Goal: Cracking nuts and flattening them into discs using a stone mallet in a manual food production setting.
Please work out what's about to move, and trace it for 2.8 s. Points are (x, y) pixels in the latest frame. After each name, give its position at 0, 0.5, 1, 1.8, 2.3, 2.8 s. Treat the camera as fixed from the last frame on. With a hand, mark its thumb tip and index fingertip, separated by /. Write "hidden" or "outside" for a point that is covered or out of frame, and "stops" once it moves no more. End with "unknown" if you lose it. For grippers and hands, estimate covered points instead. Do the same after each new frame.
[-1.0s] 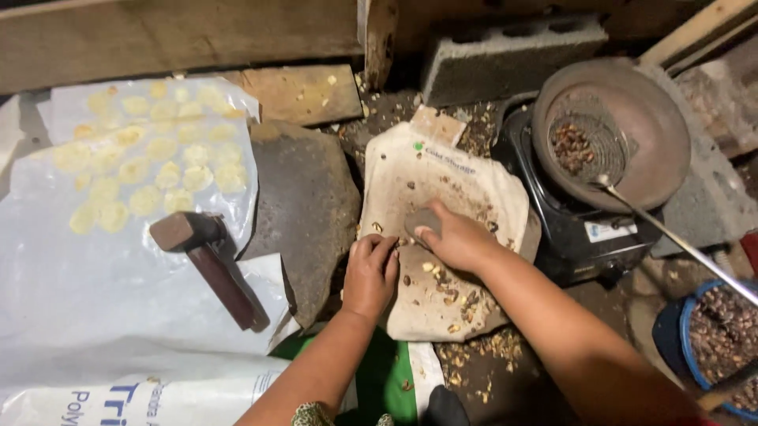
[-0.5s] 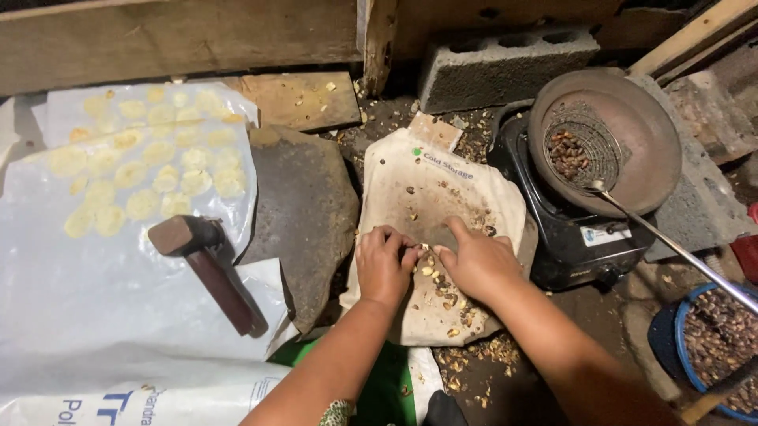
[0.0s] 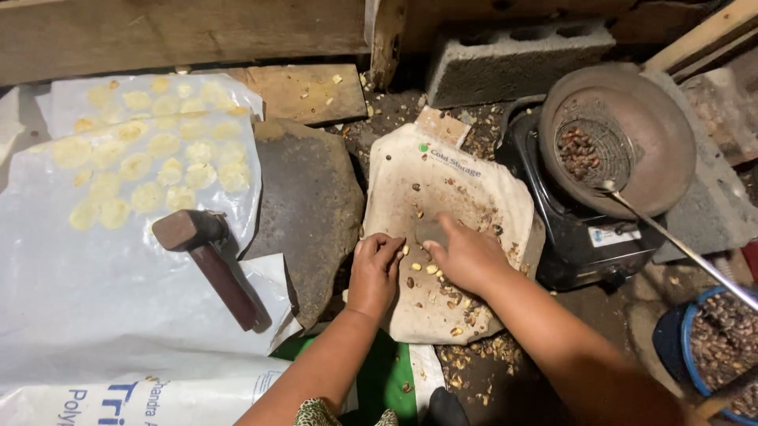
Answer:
rounded grey stone: (434, 233) (415, 239) (413, 221) (408, 277) (474, 226) (478, 226)
left hand: (401, 255)/(401, 240) (395, 250)/(397, 233) (398, 239)/(391, 210) (380, 278)/(387, 239) (410, 254)/(409, 237) (409, 252)/(409, 243)
right hand: (429, 249)/(435, 226) (416, 250)/(416, 220) (411, 243)/(413, 213) (409, 293)/(402, 262) (475, 252)/(472, 233) (460, 283)/(455, 281)

